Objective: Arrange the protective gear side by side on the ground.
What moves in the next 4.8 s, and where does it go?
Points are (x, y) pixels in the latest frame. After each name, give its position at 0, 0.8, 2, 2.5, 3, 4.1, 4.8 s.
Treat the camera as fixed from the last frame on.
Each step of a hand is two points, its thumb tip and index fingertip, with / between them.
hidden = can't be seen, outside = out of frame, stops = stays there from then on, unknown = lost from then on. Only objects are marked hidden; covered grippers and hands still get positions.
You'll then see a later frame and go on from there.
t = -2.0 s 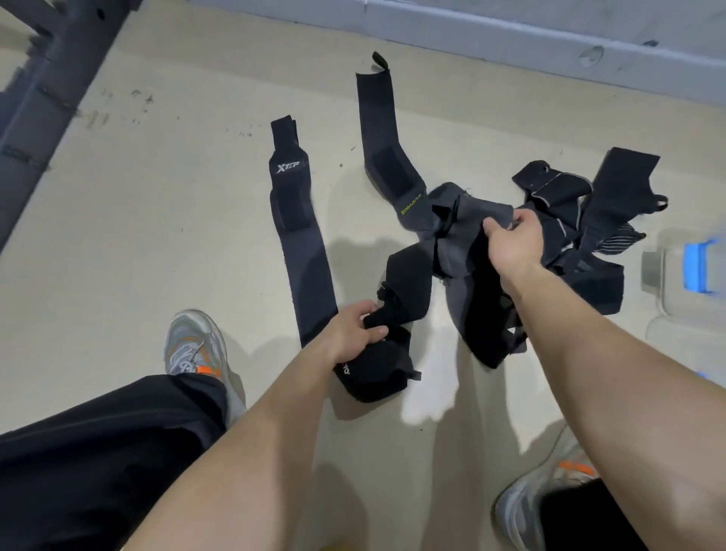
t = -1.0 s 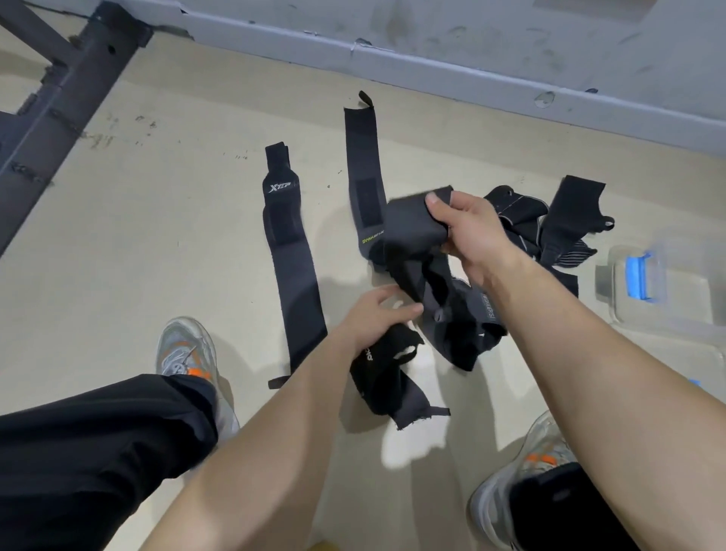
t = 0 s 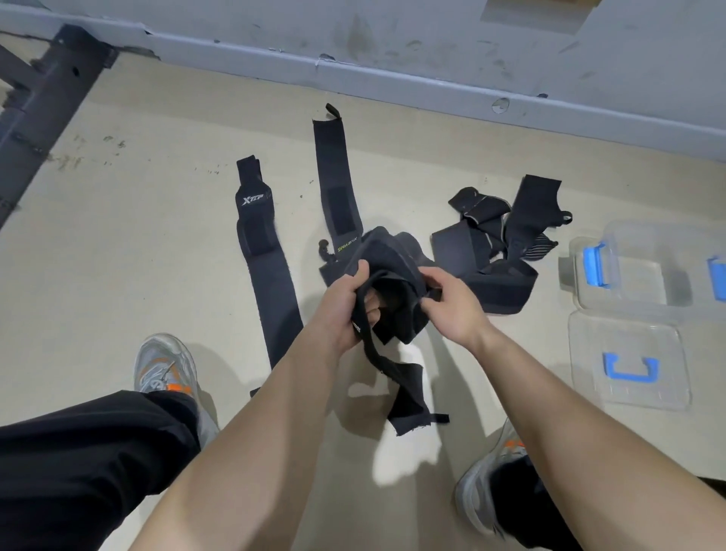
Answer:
black wrist wrap with white ACYO label: (374, 347) (364, 340) (377, 332) (355, 318) (352, 311) (386, 356) (357, 362)
black wrist wrap with white ACYO label: (397, 284) (428, 293) (423, 279) (408, 287) (506, 299) (454, 229) (449, 232)
left hand: (367, 265)/(367, 286) (370, 257)/(374, 271) (388, 245)/(386, 263) (347, 237)/(351, 253) (336, 237)/(355, 261) (421, 259)/(418, 259) (415, 299)/(411, 309)
right hand: (424, 300)/(410, 275) (440, 300)/(430, 260) (444, 270)/(431, 246) (429, 302)/(427, 308) (526, 310)/(532, 314) (490, 204)/(498, 197) (500, 178)/(481, 169)

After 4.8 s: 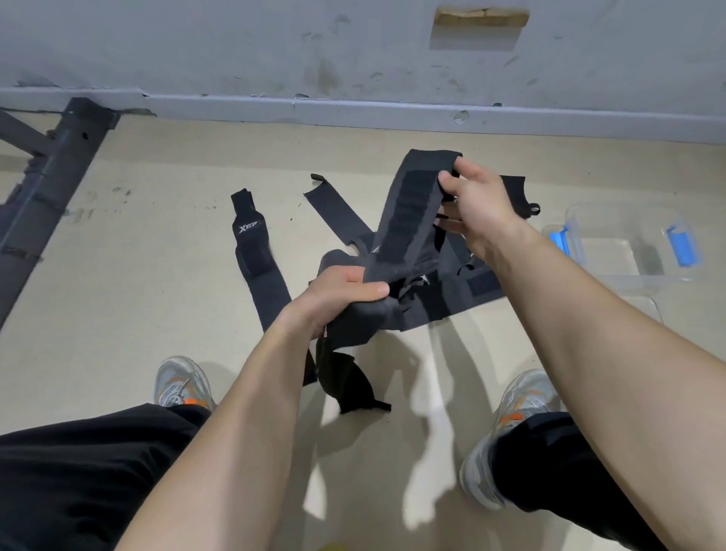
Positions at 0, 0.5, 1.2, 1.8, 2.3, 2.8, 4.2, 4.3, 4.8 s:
black wrist wrap with white ACYO label: (343, 347) (338, 338) (339, 340) (337, 350) (330, 338) (342, 306) (361, 309) (352, 299) (329, 250)
black wrist wrap with white ACYO label: (406, 227) (386, 224) (411, 249) (387, 303) (444, 291) (465, 269) (483, 217) (472, 219) (440, 215)
black wrist wrap with yellow XUEYING logo: hidden hidden hidden hidden hidden hidden (410, 326) (396, 320) (348, 386)
left hand: (387, 288)/(384, 297) (358, 273)/(353, 267) (365, 277)/(380, 271) (359, 274)/(369, 270) (326, 262)/(322, 278) (319, 251)/(348, 255) (376, 253)/(370, 248) (367, 224)/(361, 220) (312, 208)/(321, 200)
right hand: (443, 179)/(426, 173) (432, 179)/(437, 176) (467, 200)/(455, 185) (399, 284)/(401, 291) (406, 244)/(414, 248) (490, 172)/(529, 166) (494, 158)/(451, 158) (477, 173)/(467, 170) (432, 144)/(414, 142)

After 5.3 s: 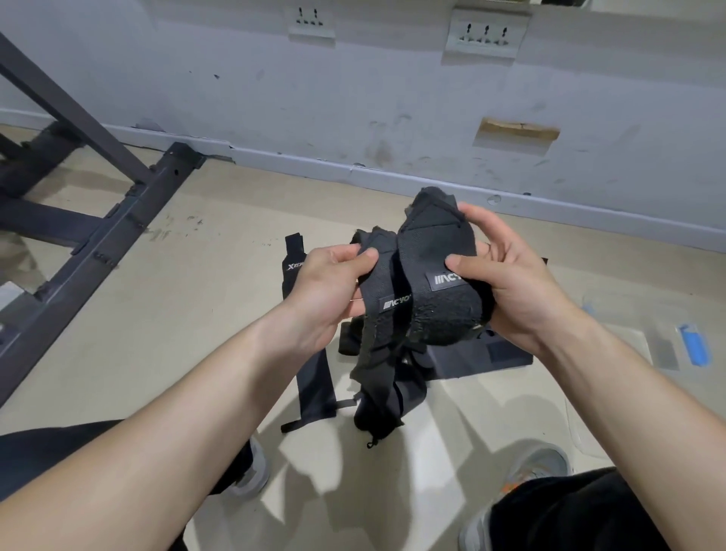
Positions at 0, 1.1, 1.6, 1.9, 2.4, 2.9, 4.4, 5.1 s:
black wrist wrap with white ACYO label: (380, 312) (392, 345) (392, 359) (405, 362) (403, 368) (415, 375) (262, 358) (257, 319)
black wrist wrap with white ACYO label: (440, 284) (425, 312) (418, 337) (428, 346) (424, 348) (435, 353) (264, 357) (257, 319)
left hand: (375, 253)/(376, 254) (403, 248)/(424, 262) (431, 289)/(423, 279) (429, 302)/(438, 294) (426, 307)/(446, 287) (435, 309)/(448, 303) (196, 263)/(203, 260) (227, 313)/(230, 323)
right hand: (444, 262)/(442, 213) (428, 269)/(448, 257) (447, 265)/(445, 258) (453, 251)/(449, 258) (452, 252)/(444, 259) (476, 238)/(469, 233) (262, 394)/(262, 403) (253, 372)/(254, 371)

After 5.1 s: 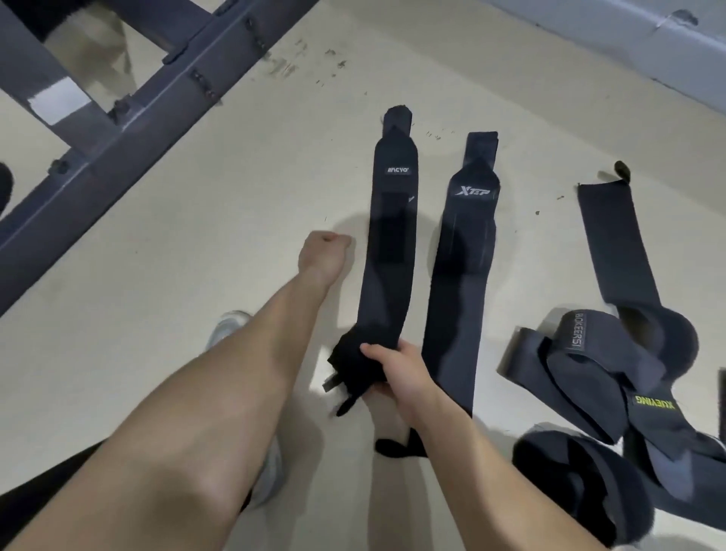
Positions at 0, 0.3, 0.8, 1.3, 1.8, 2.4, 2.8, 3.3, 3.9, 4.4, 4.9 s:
black wrist wrap with white ACYO label: (388, 261) (384, 270) (408, 287) stops
black wrist wrap with white ACYO label: (388, 261) (384, 270) (408, 287) stops
black wrist wrap with yellow XUEYING logo: (638, 318) (638, 318) (638, 318) (638, 318) (642, 317) (676, 327) outside outside outside hidden outside
dark wrist wrap with grey lettering: (579, 369) (579, 369) (579, 369) (579, 369) (615, 361) (604, 410) outside (677, 425) hidden hidden hidden
left hand: (348, 236)/(347, 250) (351, 353)/(352, 355) (388, 444)/(384, 459) outside (620, 393)/(638, 368) (608, 390)/(601, 378) (700, 381)/(699, 391) (600, 325)/(617, 330) outside unknown
right hand: (363, 350)/(363, 344) (376, 372)/(377, 362) (487, 489)/(478, 496) outside (687, 440)/(697, 422) outside outside outside unknown

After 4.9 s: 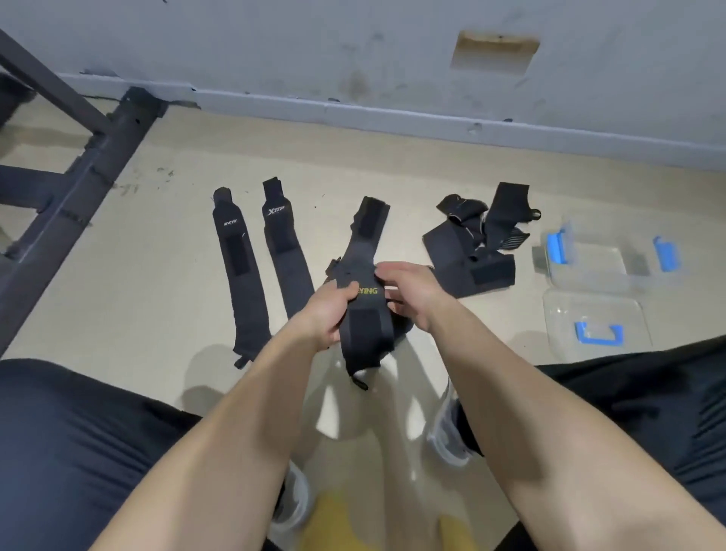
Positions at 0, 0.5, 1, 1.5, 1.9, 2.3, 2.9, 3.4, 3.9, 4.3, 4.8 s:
black wrist wrap with yellow XUEYING logo: (365, 309) (330, 332) (348, 323) (368, 302) (378, 310) (342, 296) (352, 284) (316, 228) (333, 245) (353, 239) (350, 236)
black wrist wrap with yellow XUEYING logo: (399, 327) (377, 328) (398, 305) (410, 273) (417, 259) (423, 273) (409, 282) (407, 222) (372, 239) (363, 239) (356, 235)
left hand: (355, 286)/(364, 287) (325, 335)/(323, 336) (346, 309)/(349, 313) (362, 299)/(368, 296) (378, 302)/(389, 303) (337, 275)/(346, 278) (354, 260)/(367, 259) (303, 200)/(313, 184) (315, 184)/(340, 186) (315, 173)/(352, 179) (329, 165)/(345, 168)
right hand: (376, 277)/(373, 274) (391, 319)/(415, 311) (403, 270)/(389, 290) (406, 237)/(395, 260) (422, 209)/(409, 232) (442, 268)/(433, 252) (379, 277)/(370, 272) (394, 175)/(390, 164) (366, 180)/(362, 188) (361, 170)/(358, 176) (342, 168)/(351, 185)

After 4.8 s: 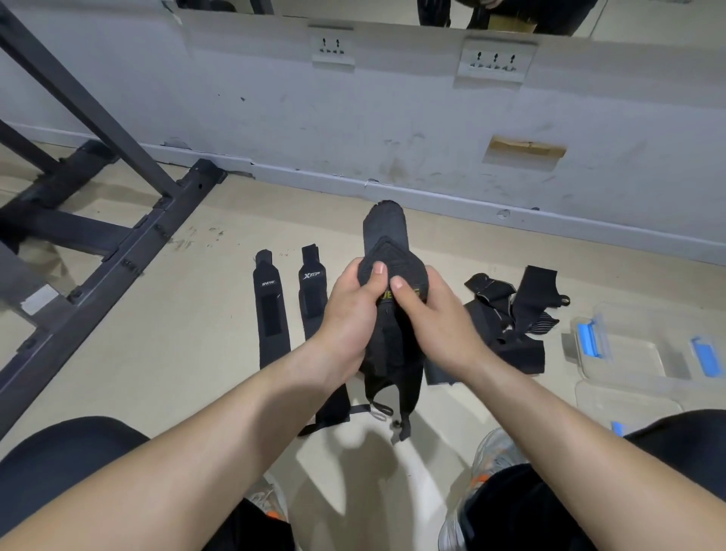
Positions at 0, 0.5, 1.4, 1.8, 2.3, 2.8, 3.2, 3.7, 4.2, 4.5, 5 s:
black wrist wrap with yellow XUEYING logo: (389, 324) (368, 310) (259, 321) (232, 321) (221, 340) stops
black wrist wrap with yellow XUEYING logo: (395, 324) (371, 310) (259, 321) (232, 321) (221, 340) stops
dark folded wrist wrap with velcro patch: (510, 358) (510, 358) (510, 358) (510, 358) (510, 358) (510, 358) (510, 358) (479, 371) (480, 388) (483, 378) (466, 336)
left hand: (381, 268)/(394, 269) (341, 269)/(354, 272) (263, 407)/(265, 402) (226, 385)/(229, 383) (214, 401)/(198, 405) (310, 377)/(315, 379) (437, 374)/(443, 381) (439, 370)/(437, 349) (451, 394)/(442, 387) (458, 398)/(455, 394) (425, 317)/(447, 352)
right hand: (393, 274)/(399, 286) (379, 265)/(370, 258) (250, 251)/(238, 242) (228, 271)/(224, 261) (251, 337)/(249, 332) (363, 364)/(358, 363) (480, 372)/(473, 372) (488, 374)/(491, 377) (488, 371)/(493, 372) (512, 353)/(511, 347) (495, 338)/(482, 322)

